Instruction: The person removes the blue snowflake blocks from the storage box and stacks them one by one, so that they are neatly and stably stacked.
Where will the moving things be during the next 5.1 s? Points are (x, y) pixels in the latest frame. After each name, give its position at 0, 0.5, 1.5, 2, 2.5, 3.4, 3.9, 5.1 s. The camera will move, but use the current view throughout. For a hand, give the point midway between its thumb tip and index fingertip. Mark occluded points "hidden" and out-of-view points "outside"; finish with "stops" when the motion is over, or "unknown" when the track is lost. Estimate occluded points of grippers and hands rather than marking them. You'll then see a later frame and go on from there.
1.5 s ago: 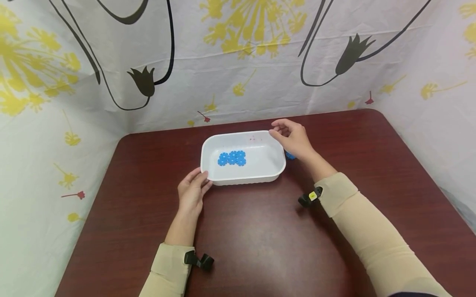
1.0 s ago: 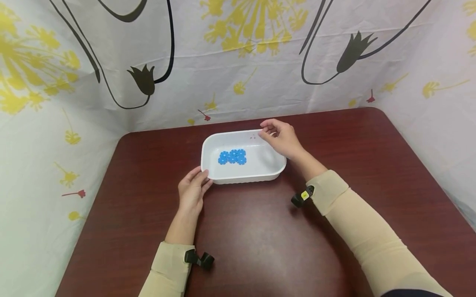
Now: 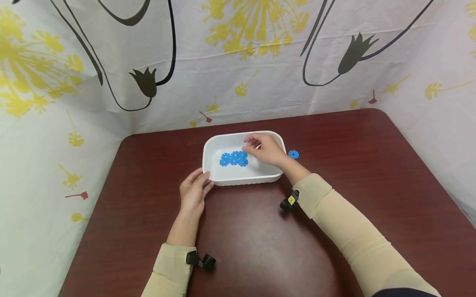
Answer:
blue snowflake block: (243, 163) (243, 163) (245, 163) (246, 165) (248, 161) (246, 150) (250, 148) (267, 140)
right hand: (248, 145) (245, 155) (249, 163) (250, 165) (250, 162) (249, 153) (253, 150) (271, 142)

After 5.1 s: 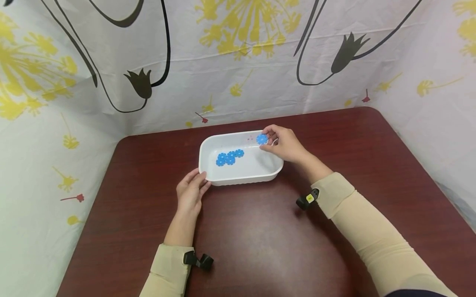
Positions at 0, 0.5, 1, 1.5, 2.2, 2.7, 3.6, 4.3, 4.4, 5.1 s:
blue snowflake block: (263, 139) (268, 138) (276, 137) (282, 137) (289, 144) (289, 151) stops
right hand: (266, 141) (273, 140) (279, 139) (286, 139) (293, 145) (294, 153) (293, 150) (284, 131) (283, 130) (267, 133)

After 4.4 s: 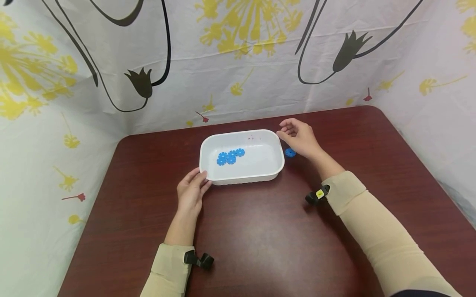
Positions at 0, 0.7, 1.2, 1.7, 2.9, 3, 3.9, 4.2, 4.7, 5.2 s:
blue snowflake block: (240, 153) (240, 153) (240, 153) (240, 153) (244, 156) (244, 155) (245, 155) (243, 153) (243, 145) (245, 144)
right hand: (283, 129) (268, 132) (256, 138) (249, 142) (248, 158) (247, 156) (247, 157) (246, 154) (245, 147) (248, 146)

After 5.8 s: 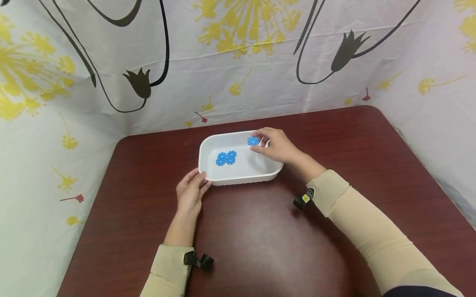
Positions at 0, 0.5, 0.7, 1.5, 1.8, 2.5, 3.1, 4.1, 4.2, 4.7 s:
blue snowflake block: (254, 141) (264, 138) (267, 138) (282, 137) (286, 139) (290, 150) stops
right hand: (256, 143) (267, 140) (271, 140) (285, 139) (289, 140) (293, 150) (291, 146) (270, 132) (268, 132) (258, 136)

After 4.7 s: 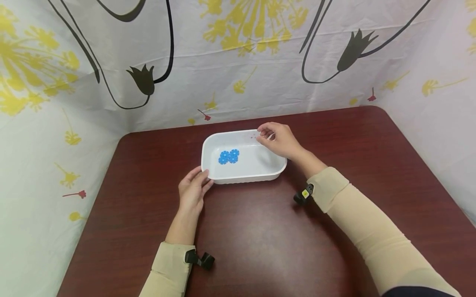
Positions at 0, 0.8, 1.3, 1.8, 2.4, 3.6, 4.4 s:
blue snowflake block: (234, 158) (234, 158) (234, 158) (234, 159) (243, 161) (247, 157) (249, 149)
right hand: (262, 135) (247, 146) (240, 156) (238, 164) (249, 163) (249, 160) (251, 151)

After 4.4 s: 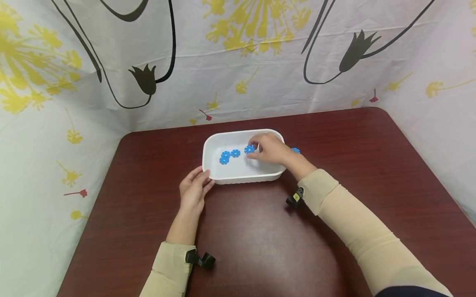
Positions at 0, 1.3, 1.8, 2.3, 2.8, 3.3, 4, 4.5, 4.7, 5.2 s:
blue snowflake block: (250, 149) (262, 140) (270, 138) (276, 137) (283, 138) (291, 140) (296, 150) stops
right hand: (252, 152) (264, 143) (272, 140) (279, 139) (286, 140) (295, 141) (299, 150) (298, 151) (297, 145) (286, 134)

